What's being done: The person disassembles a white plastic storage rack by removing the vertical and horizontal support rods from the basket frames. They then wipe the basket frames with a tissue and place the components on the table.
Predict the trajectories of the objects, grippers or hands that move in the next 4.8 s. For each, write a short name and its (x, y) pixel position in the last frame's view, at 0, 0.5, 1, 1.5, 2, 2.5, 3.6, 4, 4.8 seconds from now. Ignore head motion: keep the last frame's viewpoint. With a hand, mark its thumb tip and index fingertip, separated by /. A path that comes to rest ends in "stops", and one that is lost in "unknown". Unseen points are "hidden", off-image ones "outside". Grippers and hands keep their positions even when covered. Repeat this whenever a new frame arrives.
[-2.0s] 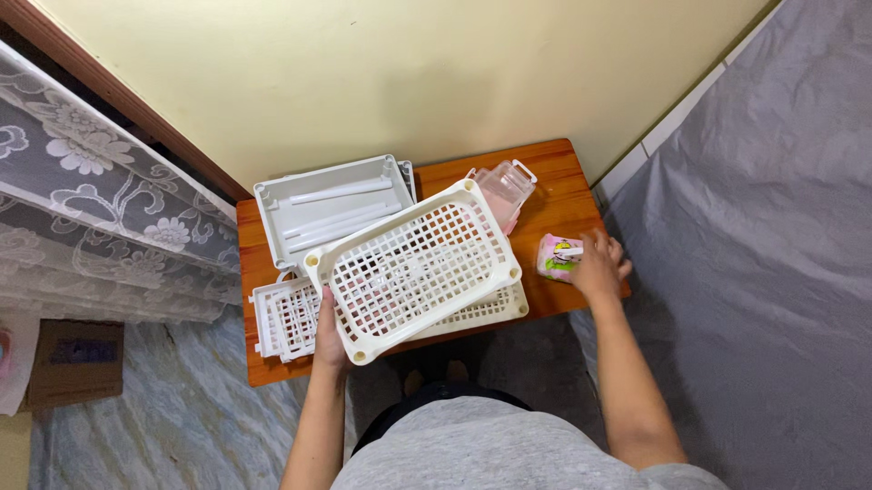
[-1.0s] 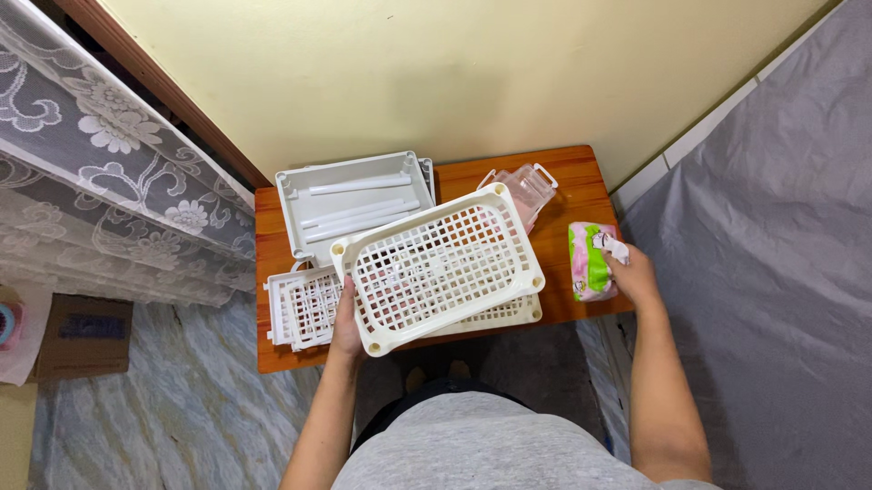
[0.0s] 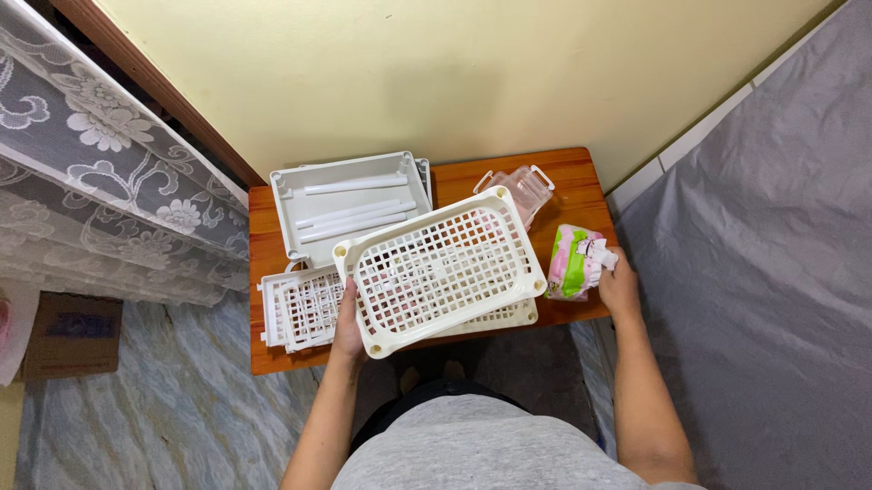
cream lattice basket tray: (441, 271) (444, 271) (438, 269) (415, 259) (423, 264) (425, 265) (451, 266) (444, 261) (423, 251)
white tissue: (602, 257) (614, 253) (591, 242) (592, 243) (606, 246) (594, 252) (442, 211) (403, 258) (398, 296)
left hand: (349, 281)/(381, 272) (351, 281)/(385, 273) (347, 284)/(380, 273) (346, 293)/(371, 278) (354, 291)/(378, 277) (356, 292)/(379, 277) (360, 289)/(392, 273) (353, 289)/(374, 270) (341, 277)/(361, 261)
right hand: (606, 260)/(605, 250) (593, 250)/(607, 239) (575, 255)/(603, 233) (591, 241)/(596, 229) (586, 242)/(598, 237) (602, 240)/(608, 225) (399, 253)/(402, 235) (400, 309)/(393, 289) (417, 318)/(404, 312)

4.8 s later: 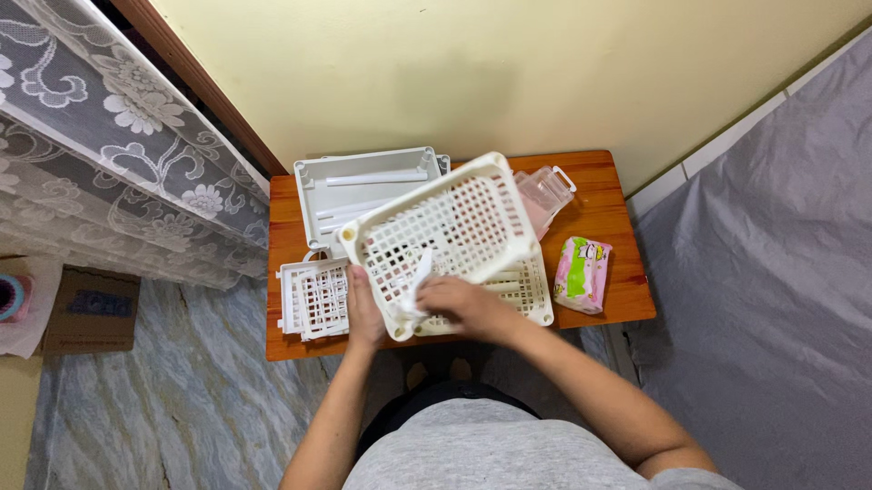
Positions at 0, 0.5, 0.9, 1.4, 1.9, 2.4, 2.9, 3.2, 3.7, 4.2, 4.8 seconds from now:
cream lattice basket tray: (439, 245) (453, 240) (423, 234) (439, 237) (420, 234) (421, 229) (444, 217) (455, 218) (473, 244) (442, 241) (438, 245)
white tissue: (414, 289) (405, 269) (463, 243) (438, 263) (488, 190) (452, 250) (407, 324) (405, 307) (429, 222) (479, 233) (425, 288)
left hand: (357, 268)/(376, 253) (358, 259)/(381, 240) (328, 256)/(363, 234) (341, 259)/(369, 237) (334, 261)/(365, 241) (334, 256)/(365, 243) (351, 248)/(380, 232) (363, 257)/(387, 235) (373, 267)/(398, 253) (345, 266)/(374, 248) (349, 265)/(373, 252)
right hand: (432, 312)/(420, 304) (402, 307)/(390, 288) (480, 272)/(453, 273) (447, 301)/(422, 298) (491, 219)/(486, 195) (467, 254)/(462, 234) (422, 323)/(405, 305) (423, 317)/(397, 297) (443, 222)/(439, 197) (491, 251)/(477, 224) (454, 303)/(423, 291)

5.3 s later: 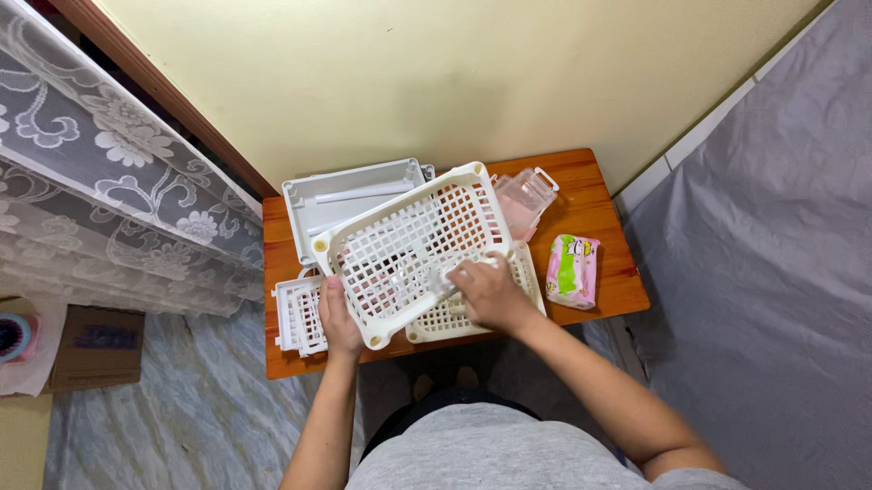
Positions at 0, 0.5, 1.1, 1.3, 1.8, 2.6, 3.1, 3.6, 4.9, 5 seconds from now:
cream lattice basket tray: (411, 253) (408, 256) (375, 259) (372, 264) (348, 274) (341, 271) (339, 271) (340, 268) (330, 275) (329, 276)
white tissue: (444, 279) (449, 276) (559, 226) (554, 248) (538, 263) (544, 256) (550, 255) (541, 310) (505, 358) (507, 349)
clear plastic box with pink lid: (523, 201) (523, 201) (523, 201) (523, 201) (538, 181) (562, 177) (571, 181) stops
stacked cream baskets with short rods: (463, 310) (463, 310) (463, 310) (463, 310) (463, 310) (463, 310) (463, 310) (474, 297) (482, 296) (483, 296)
left hand: (331, 280)/(353, 268) (325, 282)/(351, 270) (291, 302)/(314, 279) (287, 307)/(308, 281) (265, 320)/(290, 294) (259, 318)/(285, 294) (258, 321)/(283, 295) (255, 322)/(281, 291) (247, 333)/(270, 300) (247, 334)/(268, 303)
right hand: (459, 292)/(450, 278) (462, 290)/(455, 274) (576, 217)/(560, 222) (553, 231)/(565, 240) (522, 250)/(542, 222) (536, 239)/(561, 224) (548, 232)/(562, 239) (534, 295)/(535, 282) (506, 335)/(499, 332) (508, 325)/(501, 327)

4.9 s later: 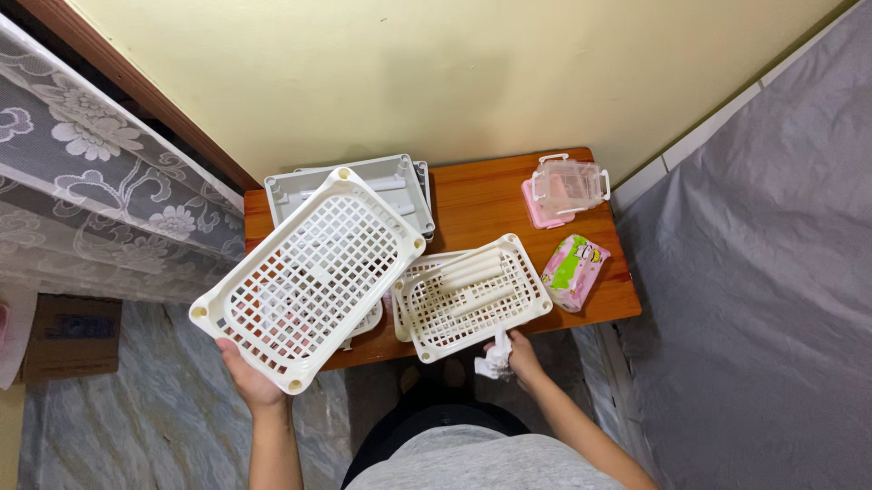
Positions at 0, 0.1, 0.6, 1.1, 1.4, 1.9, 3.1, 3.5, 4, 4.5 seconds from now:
cream lattice basket tray: (309, 278) (309, 278) (302, 281) (304, 287) (312, 290) (320, 295) (434, 322) (409, 335) (423, 340) (459, 331)
white tissue: (495, 358) (497, 349) (512, 322) (516, 324) (516, 319) (538, 283) (523, 320) (506, 369) (528, 354) (551, 338)
stacked cream baskets with short rods: (471, 297) (473, 296) (474, 284) (472, 275) (473, 277) (500, 261) (506, 231) stops
left hand: (219, 343)/(244, 306) (219, 344)/(243, 308) (213, 348)/(238, 310) (211, 352)/(238, 316) (217, 350)/(246, 315) (227, 351)/(257, 317) (339, 325)/(366, 317) (316, 338)/(344, 331) (330, 338)/(360, 332) (371, 320)/(397, 319)
right hand: (496, 334)/(488, 331) (498, 324)/(491, 326) (519, 297)/(506, 294) (510, 286)/(492, 296) (499, 294)/(495, 298) (529, 270)/(530, 267) (499, 294)/(498, 304) (483, 340)/(481, 321) (498, 335)/(504, 333) (542, 296)/(520, 310)

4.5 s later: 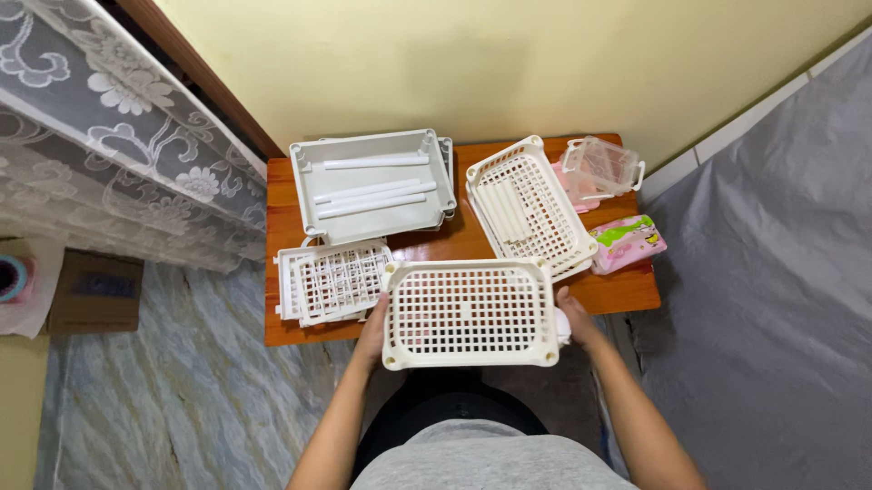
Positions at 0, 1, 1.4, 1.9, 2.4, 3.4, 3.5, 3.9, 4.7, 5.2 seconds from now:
cream lattice basket tray: (469, 313) (472, 323) (476, 317) (467, 314) (466, 314) (475, 316) (476, 316) (458, 305) (450, 293) (447, 292)
white tissue: (561, 327) (551, 279) (556, 273) (560, 307) (534, 333) (546, 332) (546, 332) (525, 323) (518, 303) (549, 293)
stack of small white grid racks: (334, 282) (334, 282) (334, 282) (334, 282) (334, 282) (333, 282) (328, 280) (313, 276) stops
left hand: (382, 296)/(407, 297) (402, 309)/(414, 315) (406, 301)/(417, 307) (399, 300)/(409, 304) (387, 295)/(401, 310) (330, 301)/(340, 311) (323, 300)/(335, 310) (298, 291)/(311, 305) (383, 311)/(373, 295) (382, 311)/(382, 307)
right hand: (555, 284)/(531, 297) (548, 250)/(534, 258) (554, 242)/(545, 256) (546, 266)/(551, 289) (522, 305)/(520, 302) (533, 306)/(532, 307) (533, 306)/(533, 306) (514, 297)/(515, 296) (499, 279)/(512, 292) (559, 258)/(560, 277)

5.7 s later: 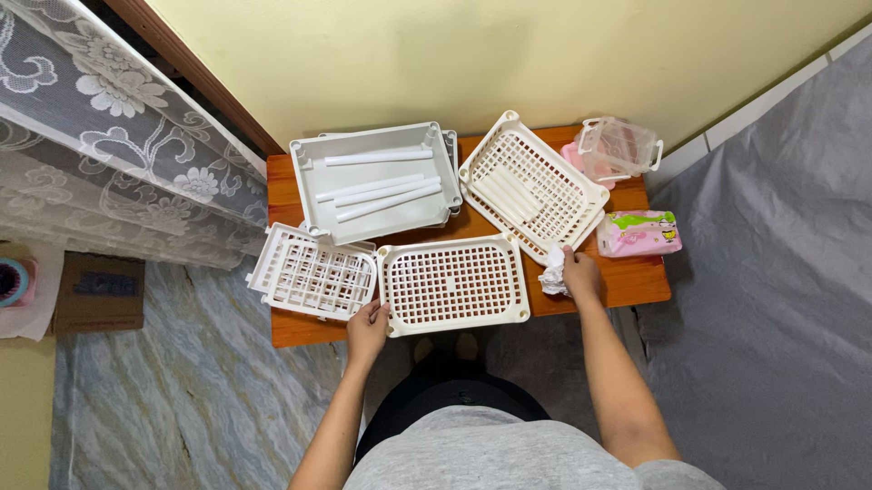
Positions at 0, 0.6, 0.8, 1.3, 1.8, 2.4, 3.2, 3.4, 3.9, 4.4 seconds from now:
white tissue: (553, 272) (564, 254) (484, 264) (399, 277) (465, 241) (458, 304) (461, 304) (516, 277) (547, 208) (535, 202)
left hand: (386, 305)/(387, 301) (388, 304)/(387, 298) (387, 303)/(385, 294) (382, 303)/(378, 296) (381, 303)/(378, 307) (380, 302)/(378, 295) (379, 303)/(377, 295) (379, 302)/(378, 296) (385, 300)/(370, 291) (378, 299)/(360, 288)
right hand: (563, 238)/(565, 255) (571, 240)/(573, 239) (484, 269)/(490, 257) (398, 304)/(385, 284) (479, 262)/(462, 248) (471, 321)/(459, 306) (459, 324)/(461, 317) (511, 273)/(523, 280) (535, 208)/(546, 198) (521, 203)/(532, 197)

